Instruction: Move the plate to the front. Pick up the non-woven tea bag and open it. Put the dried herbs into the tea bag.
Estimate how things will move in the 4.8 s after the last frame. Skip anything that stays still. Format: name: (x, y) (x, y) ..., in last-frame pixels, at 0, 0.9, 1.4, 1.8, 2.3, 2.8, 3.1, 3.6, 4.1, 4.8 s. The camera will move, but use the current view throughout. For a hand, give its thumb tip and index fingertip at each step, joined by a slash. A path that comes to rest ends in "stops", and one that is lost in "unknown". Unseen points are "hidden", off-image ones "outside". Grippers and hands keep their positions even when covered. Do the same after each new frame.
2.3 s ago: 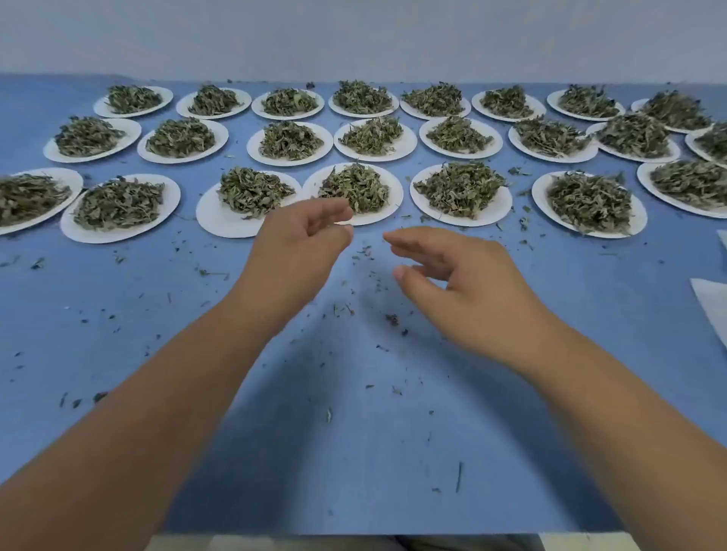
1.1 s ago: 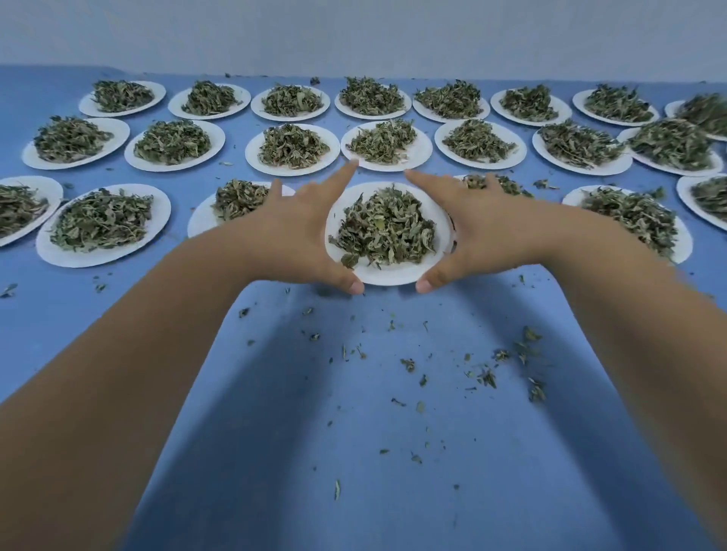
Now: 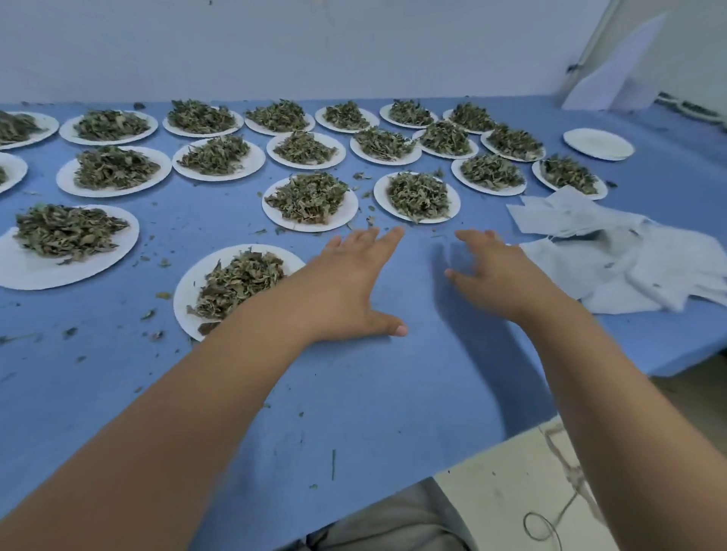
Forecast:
white non-woven tea bag: hidden (306, 205) (117, 208) (19, 222) (38, 268) (85, 252) (79, 229) (87, 236) (126, 244) (161, 270)
left hand: (409, 326)/(404, 219) (282, 212)/(302, 206) (99, 195)/(100, 231) (18, 229)/(32, 194) (70, 248)/(53, 264) (145, 256)/(84, 186) (121, 256)/(85, 195) (116, 267)/(90, 231) (130, 273)/(141, 227) (133, 293)/(144, 261)
right hand: (450, 270)/(461, 237) (319, 252)/(288, 236) (89, 169)/(148, 210) (72, 200)/(73, 211) (83, 258)/(17, 256) (106, 235)/(94, 239) (96, 219)/(86, 186) (115, 263)/(92, 258) (110, 283)/(88, 282) (215, 269)/(205, 238)

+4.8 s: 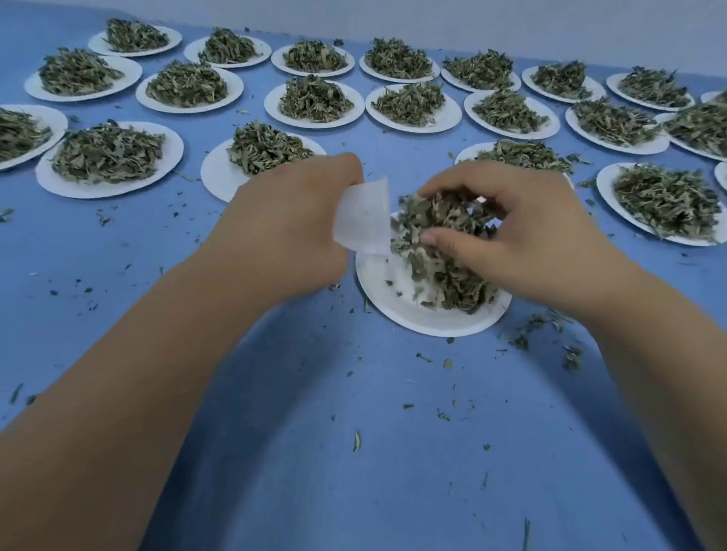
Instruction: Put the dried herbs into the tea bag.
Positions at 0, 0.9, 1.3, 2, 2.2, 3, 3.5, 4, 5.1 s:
white non-woven tea bag: (360, 217) (407, 238) (401, 241) (404, 245) (413, 252) (423, 253) (430, 227) (427, 220) (418, 233)
bunch of dried green herbs: (445, 250) (445, 259) (437, 257) (444, 255) (440, 254) (449, 271) (450, 274) (445, 266) (437, 279)
left hand: (326, 234)/(348, 202) (392, 259)/(408, 214) (397, 248)/(411, 215) (395, 251)/(425, 190) (402, 252)/(432, 188) (424, 257)/(455, 178) (430, 256)/(471, 150) (428, 192)/(415, 190) (412, 197)/(415, 202)
right hand: (424, 233)/(421, 192) (432, 241)/(416, 213) (420, 235)/(410, 213) (443, 230)/(429, 199) (429, 232)/(441, 200) (420, 247)/(442, 227) (424, 238)/(441, 204) (443, 217)/(450, 201) (403, 234)/(434, 202)

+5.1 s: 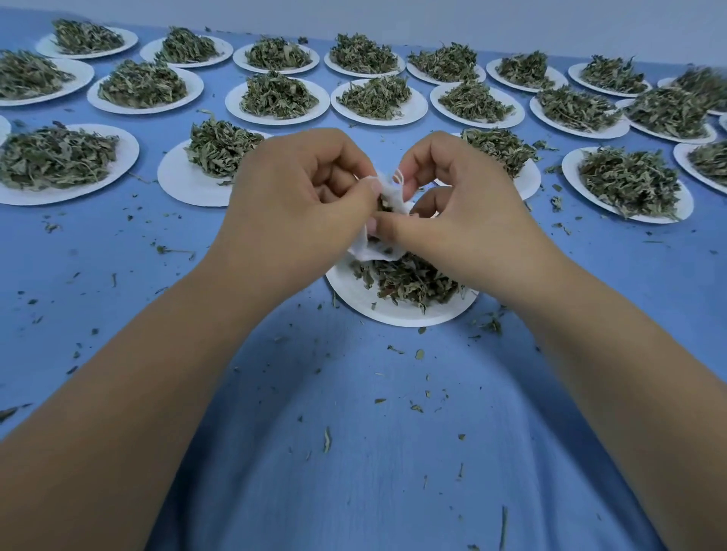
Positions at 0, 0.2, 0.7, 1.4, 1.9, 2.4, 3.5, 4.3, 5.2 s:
white non-woven tea bag: (381, 220) (373, 217) (358, 195) (322, 172) (342, 206) (342, 208) (374, 224) (373, 226) (357, 211)
bunch of dried green herbs: (403, 267) (405, 265) (410, 264) (390, 270) (393, 264) (429, 215) (411, 236) (413, 262) (416, 258)
left hand: (372, 183)/(375, 187) (372, 179)/(374, 186) (334, 245)/(379, 115) (326, 192)/(313, 159) (338, 221)/(342, 191) (337, 222)/(345, 193) (367, 235)/(371, 198) (355, 248)/(354, 233) (347, 230)/(330, 214)
right hand: (365, 223)/(396, 188) (376, 220)/(380, 168) (366, 200)/(393, 190) (353, 308)/(359, 237) (361, 290)/(364, 234) (392, 223)/(394, 223) (401, 192)/(392, 180) (389, 232)/(392, 206) (407, 295)/(393, 252)

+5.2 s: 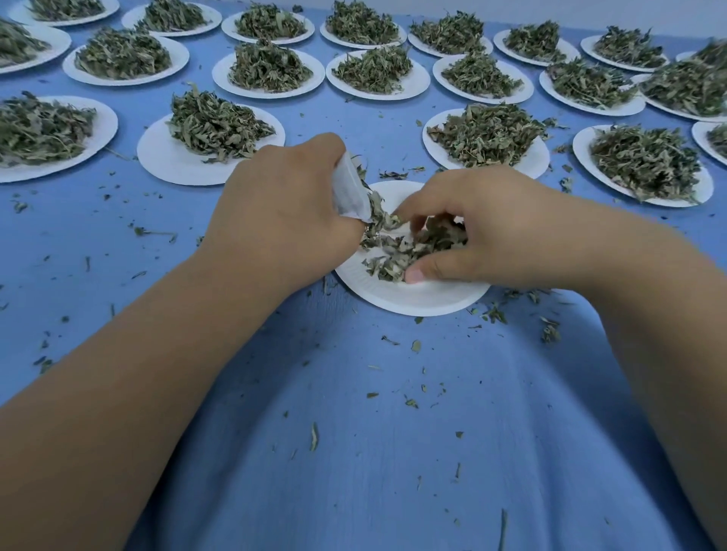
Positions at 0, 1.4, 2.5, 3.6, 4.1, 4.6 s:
white non-woven tea bag: (350, 190) (371, 213) (379, 219) (402, 185) (440, 191) (382, 187)
bunch of dried green herbs: (413, 242) (402, 216) (396, 217) (417, 213) (437, 250) (416, 219)
left hand: (340, 211)/(321, 194) (366, 229)/(362, 199) (376, 238)/(362, 210) (416, 175)/(390, 167) (444, 202)/(431, 217) (355, 231)/(406, 113)
right hand: (403, 281)/(389, 235) (396, 205)/(382, 185) (399, 211)/(410, 179) (412, 196)/(400, 166) (431, 203)/(420, 181) (399, 189)/(414, 170)

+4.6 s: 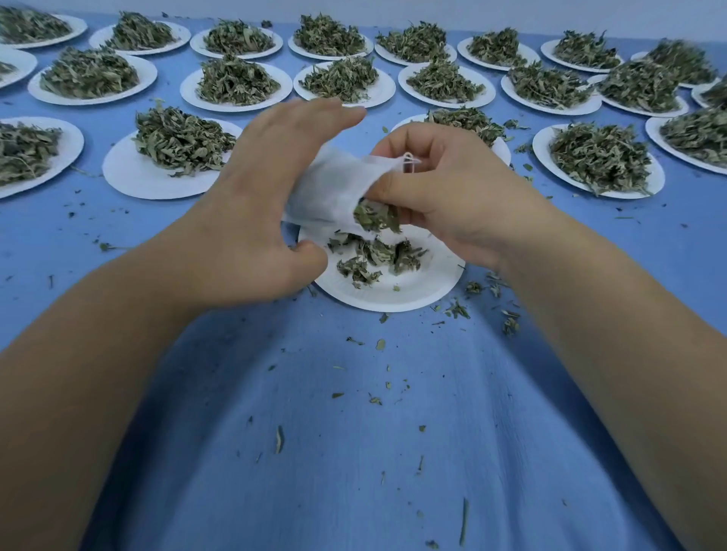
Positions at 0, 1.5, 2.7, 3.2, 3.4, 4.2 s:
white non-woven tea bag: (341, 192) (320, 191) (320, 175) (313, 185) (311, 182) (315, 192)
bunch of dried green herbs: (376, 222) (350, 217) (346, 171) (335, 188) (334, 180) (333, 195)
left hand: (313, 236)/(356, 120) (302, 214)/(302, 186) (342, 189)/(311, 167) (324, 200)/(305, 165) (334, 194)/(308, 177) (333, 206)/(317, 187)
right hand: (357, 194)/(371, 175) (354, 271)/(375, 281) (345, 115)/(335, 110) (346, 204)/(335, 189) (341, 197)/(339, 181) (338, 193)/(307, 197)

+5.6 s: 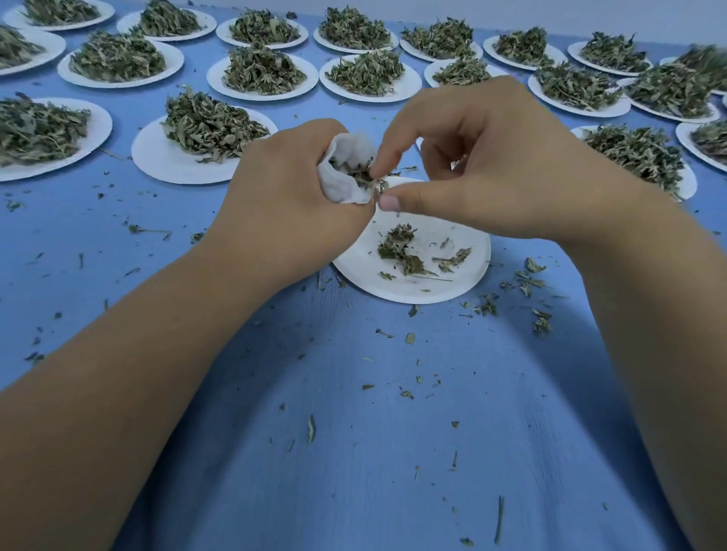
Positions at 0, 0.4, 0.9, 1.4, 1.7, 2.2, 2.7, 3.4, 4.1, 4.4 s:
white non-woven tea bag: (345, 169) (349, 183) (350, 177) (333, 159) (336, 159) (338, 159) (346, 172) (362, 202) (352, 194) (345, 196)
bunch of dried green herbs: (357, 172) (354, 175) (363, 181) (354, 129) (341, 150) (343, 159) (347, 170) (367, 200) (358, 171) hidden
left hand: (371, 177)/(342, 179) (376, 194)/(350, 193) (368, 194)/(350, 170) (366, 172)/(343, 153) (365, 176)/(350, 135) (361, 180)/(350, 145) (362, 190)/(354, 128) (360, 212)/(371, 162) (364, 204)/(367, 110) (358, 210)/(366, 94)
right hand: (385, 201)/(384, 178) (374, 179)/(374, 179) (433, 176)/(396, 120) (363, 152)/(401, 130) (377, 151)/(393, 139) (387, 152)/(341, 152) (386, 247)/(372, 227) (421, 292)/(400, 288) (373, 184)/(365, 164) (361, 199)/(342, 205)

